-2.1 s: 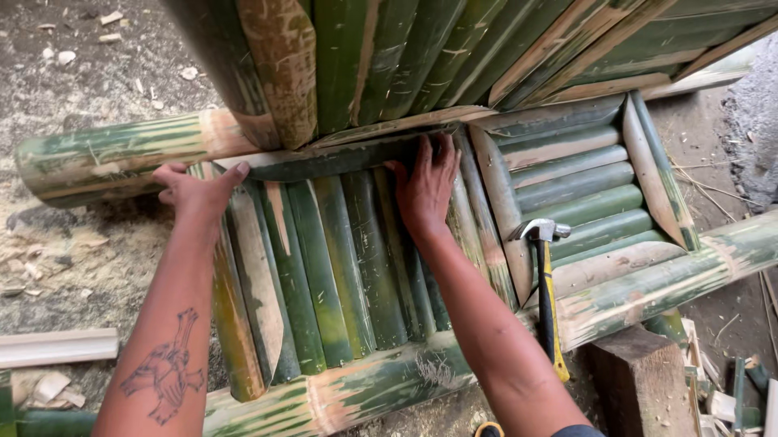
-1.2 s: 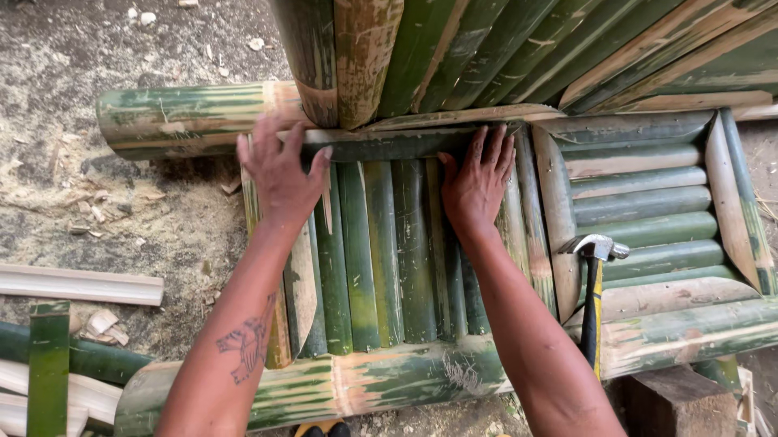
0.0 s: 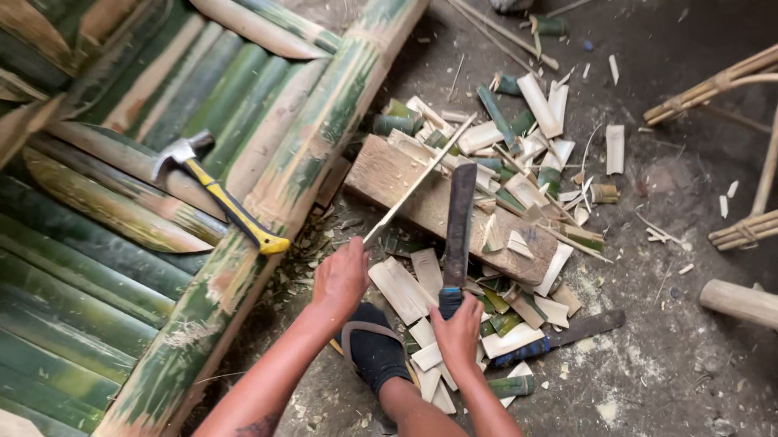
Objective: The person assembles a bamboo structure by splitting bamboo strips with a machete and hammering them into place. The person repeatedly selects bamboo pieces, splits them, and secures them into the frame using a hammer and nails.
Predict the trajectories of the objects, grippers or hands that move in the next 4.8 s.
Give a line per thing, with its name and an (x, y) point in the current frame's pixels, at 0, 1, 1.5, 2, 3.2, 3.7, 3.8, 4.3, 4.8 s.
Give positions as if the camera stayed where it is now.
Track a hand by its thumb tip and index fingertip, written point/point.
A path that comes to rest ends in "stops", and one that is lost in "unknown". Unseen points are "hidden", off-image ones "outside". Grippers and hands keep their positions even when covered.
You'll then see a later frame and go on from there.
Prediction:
tapered green bamboo strip: (401, 202) (426, 205) (428, 209) (428, 207) (421, 200) (420, 202) (423, 197) (421, 204) (428, 202)
machete with blue-banded black handle: (457, 243) (439, 199) (468, 193) (434, 203) (422, 195) (450, 194) (413, 217) (437, 199) (419, 215)
left hand: (368, 256)/(358, 252) (362, 255)/(359, 251) (362, 257)/(361, 250) (360, 251)/(362, 249) (362, 256)/(363, 252) (363, 255)/(361, 252) (364, 254)/(361, 250) (373, 240)/(367, 245) (362, 241)/(364, 241)
right hand: (434, 306)/(465, 293) (439, 248)/(444, 236) (447, 245)/(455, 239) (446, 245)/(451, 232) (437, 247)/(442, 234) (437, 249)/(440, 232) (422, 263)/(419, 243) (430, 250)/(434, 234) (428, 265)/(432, 252)

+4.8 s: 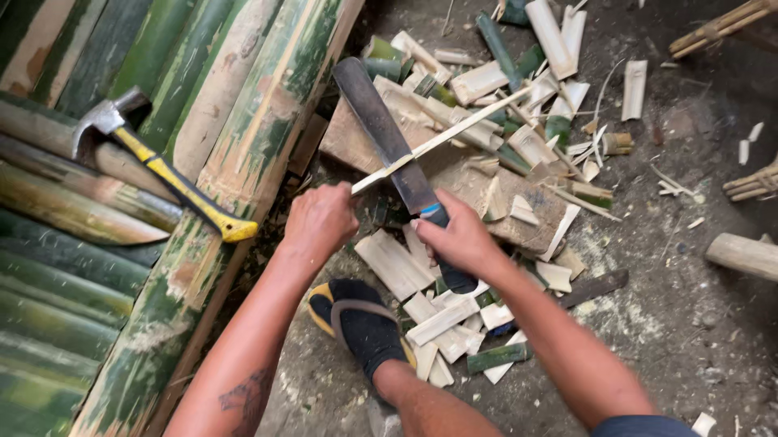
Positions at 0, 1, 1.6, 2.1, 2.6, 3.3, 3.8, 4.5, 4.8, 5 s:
tapered green bamboo strip: (413, 154) (414, 155) (357, 179) (132, 329) outside outside outside outside outside outside
machete with blue-banded black handle: (404, 170) (386, 148) (506, 192) (483, 225) (483, 225) hidden hidden hidden hidden hidden
left hand: (341, 204)/(344, 203) (346, 206)/(345, 200) (321, 219)/(295, 229) (83, 388)/(87, 384) outside outside outside outside outside outside
right hand: (417, 227)/(421, 212) (421, 234)/(431, 212) (451, 273)/(488, 252) (173, 330)/(138, 289) (158, 419)/(155, 408) outside outside outside outside outside

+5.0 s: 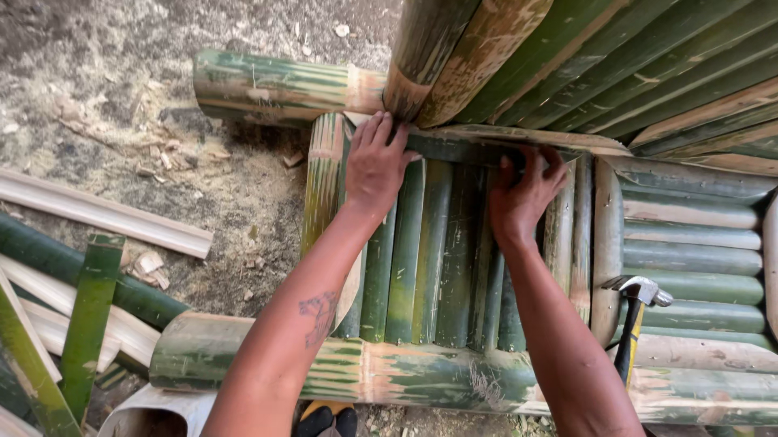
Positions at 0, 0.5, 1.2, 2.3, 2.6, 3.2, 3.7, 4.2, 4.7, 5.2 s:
tapered green bamboo strip: (459, 148) (456, 148) (458, 137) (462, 135) (461, 136) (459, 136) (459, 136) (459, 134) (469, 133) (491, 148)
left hand: (413, 153)/(402, 126) (409, 155)/(407, 135) (414, 149)/(404, 137) (426, 159)/(424, 131) (438, 167)/(438, 138) (471, 183)/(462, 147) (468, 186)/(462, 151) (467, 184)/(462, 151) (465, 165)/(468, 143) (476, 168)/(485, 136)
right hand: (502, 161)/(522, 145) (485, 166)/(498, 144) (491, 184)/(527, 150) (491, 183)/(529, 146) (490, 183)/(528, 146) (489, 183)/(527, 146) (490, 184)/(526, 146) (490, 183)/(526, 146) (500, 183)/(538, 152) (573, 133)/(577, 132)

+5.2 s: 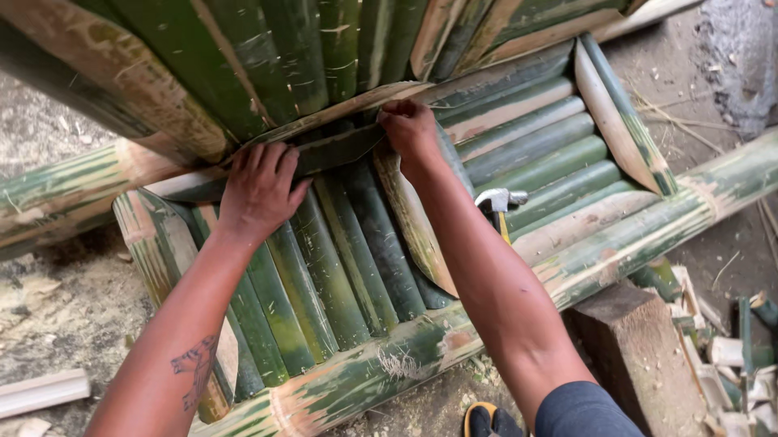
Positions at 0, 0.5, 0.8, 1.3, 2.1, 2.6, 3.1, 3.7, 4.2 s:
tapered green bamboo strip: (310, 158) (484, 302) (523, 413) outside outside outside (550, 435) (529, 432) (523, 430)
machete with blue-banded black handle: hidden outside outside outside (676, 432) (662, 427) outside (643, 419) (637, 421)
left hand: (303, 183)/(290, 154) (451, 328)/(459, 289) outside/(502, 411) outside outside outside/(542, 434) outside/(533, 430) outside/(511, 430) outside/(508, 424)
right hand: (381, 108)/(387, 103) (625, 392)/(642, 399) outside outside outside outside outside outside outside

